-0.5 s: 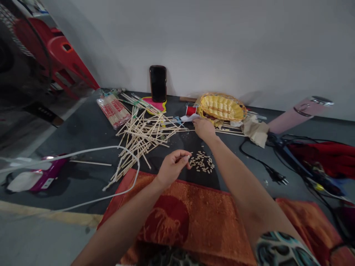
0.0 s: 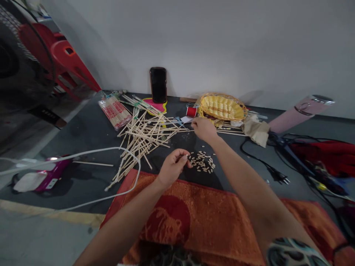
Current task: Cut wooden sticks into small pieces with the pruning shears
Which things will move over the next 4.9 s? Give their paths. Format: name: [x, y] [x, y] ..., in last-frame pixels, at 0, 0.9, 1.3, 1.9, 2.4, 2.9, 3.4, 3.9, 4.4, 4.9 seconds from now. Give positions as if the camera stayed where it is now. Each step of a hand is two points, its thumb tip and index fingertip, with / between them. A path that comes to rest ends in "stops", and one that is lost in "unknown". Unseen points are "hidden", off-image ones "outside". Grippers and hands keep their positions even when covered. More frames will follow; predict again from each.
pruning shears with red and cream handles: hidden [228, 157] [234, 157] [216, 164] [211, 165] [210, 165] [211, 166] [212, 166] [212, 168] [214, 164]
short wooden stick: [185, 156] [193, 165] [191, 164] [185, 158] stops
left hand: [190, 155]/[190, 156] [202, 168]/[198, 169] [201, 168]/[195, 169] [195, 163]/[192, 163] [194, 164]/[189, 163] [194, 163]/[188, 163] [195, 164]/[189, 163] [195, 164]/[191, 164] stops
right hand: [193, 125]/[192, 126] [224, 162]/[226, 157] [233, 157]/[232, 159] [221, 174]/[216, 168] [218, 174]/[211, 165] [217, 175]/[212, 168] [217, 173]/[213, 171] [217, 175]/[216, 155] [218, 176]/[212, 156] [221, 174]/[216, 168]

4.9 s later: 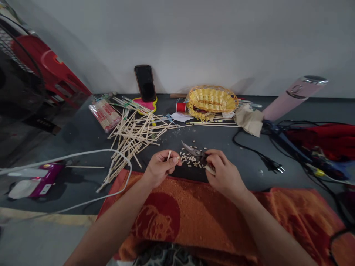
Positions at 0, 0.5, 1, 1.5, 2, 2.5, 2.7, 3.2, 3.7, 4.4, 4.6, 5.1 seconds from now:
right hand: [210, 168]/[205, 162] [208, 169]/[200, 162] [206, 168]/[200, 160] [206, 166]/[202, 163] [207, 167]/[203, 155] [211, 163]/[207, 151] [210, 165]/[207, 161] [211, 166]/[204, 162] [208, 166]/[202, 161] [211, 166]/[204, 161] [210, 166]/[203, 161] [206, 167]/[202, 163]

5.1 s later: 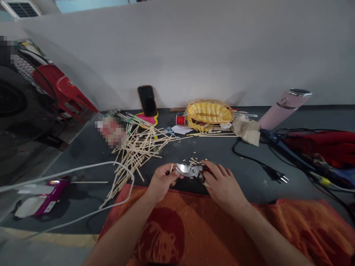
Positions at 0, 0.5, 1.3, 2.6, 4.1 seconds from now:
pruning shears with red and cream handles: [201, 172] [202, 171] [217, 160] stops
short wooden stick: [171, 169] [171, 169] [174, 170] [179, 169] [177, 173]
left hand: [180, 170]/[181, 174] [180, 171]/[181, 175] [180, 171]/[182, 167] [181, 171]/[186, 169] [186, 176]/[185, 176]
right hand: [207, 179]/[203, 175] [211, 178]/[206, 174] [215, 171]/[217, 165] [210, 172]/[204, 170] [217, 170]/[222, 169]

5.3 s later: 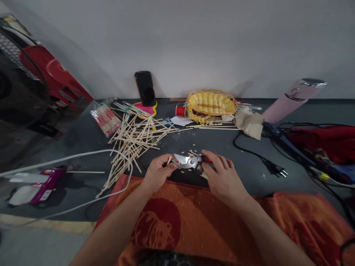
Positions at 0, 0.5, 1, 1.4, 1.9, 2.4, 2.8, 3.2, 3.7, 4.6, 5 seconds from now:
pruning shears with red and cream handles: [200, 163] [201, 163] [208, 155] [224, 150] [221, 149] [225, 150] [223, 155] stops
short wooden stick: [169, 160] [169, 161] [169, 160] [175, 165] [175, 159] [176, 159] [177, 160] [178, 160] [181, 168] stops
left hand: [178, 163]/[178, 166] [179, 163]/[178, 168] [179, 163]/[179, 165] [181, 167]/[184, 166] [176, 158]/[180, 157] [178, 160]/[181, 158] [178, 161]/[181, 159] [180, 162]/[183, 161] [188, 172]/[189, 172] [189, 174]/[186, 181] [189, 174]/[187, 180]
right hand: [210, 172]/[201, 165] [209, 172]/[201, 166] [216, 165]/[209, 159] [221, 160]/[221, 154] [220, 159]/[219, 154] [220, 159]/[222, 153] [210, 158]/[204, 155] [204, 158]/[203, 156] [196, 166]/[191, 166] [194, 178]/[191, 178] [193, 175]/[190, 176]

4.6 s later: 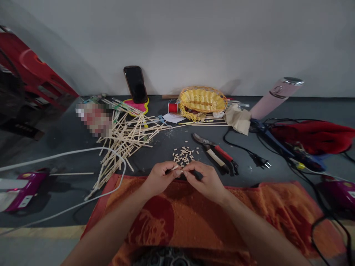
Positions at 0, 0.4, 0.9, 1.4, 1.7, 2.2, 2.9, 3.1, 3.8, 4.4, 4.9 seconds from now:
short wooden stick: [175, 168] [174, 167] [174, 166] [174, 164] [168, 164] [169, 162] [178, 168] [178, 169] [179, 170] stops
left hand: [182, 170]/[178, 177] [181, 170]/[180, 176] [181, 169]/[180, 175] [179, 165]/[179, 172] [175, 164]/[175, 166] [174, 163]/[175, 161] [182, 169]/[182, 172] [182, 170]/[182, 173] [182, 170]/[183, 176] [181, 171]/[182, 176] [182, 171]/[181, 172]
right hand: [187, 173]/[183, 173] [186, 171]/[183, 172] [185, 170]/[182, 172] [191, 166]/[189, 171] [199, 157]/[194, 155] [189, 164]/[186, 164] [188, 168]/[186, 169] [188, 169]/[185, 168] [189, 173]/[184, 172] [187, 173]/[184, 172] [186, 171]/[185, 173]

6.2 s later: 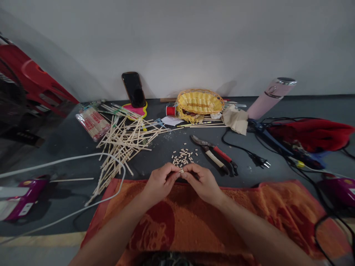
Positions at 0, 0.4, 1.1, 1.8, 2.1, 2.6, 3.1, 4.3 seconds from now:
pruning shears with red and cream handles: [212, 151] [212, 151] [212, 151] [212, 151] [211, 150] [220, 143] [191, 159] [190, 166]
short wooden stick: [180, 171] [180, 170] [180, 171] [170, 158] [171, 158] [170, 159] [164, 155] [171, 167]
left hand: [177, 173]/[180, 173] [178, 174]/[181, 173] [178, 174]/[180, 173] [171, 160]/[171, 162] [171, 161]/[171, 162] [171, 160]/[172, 162] [163, 157]/[165, 158] [173, 167]/[172, 169]
right hand: [183, 173]/[182, 176] [183, 172]/[182, 174] [182, 173]/[182, 176] [200, 158]/[197, 155] [208, 156]/[212, 153] [218, 148]/[214, 142] [203, 172]/[193, 166] [197, 172]/[190, 153]

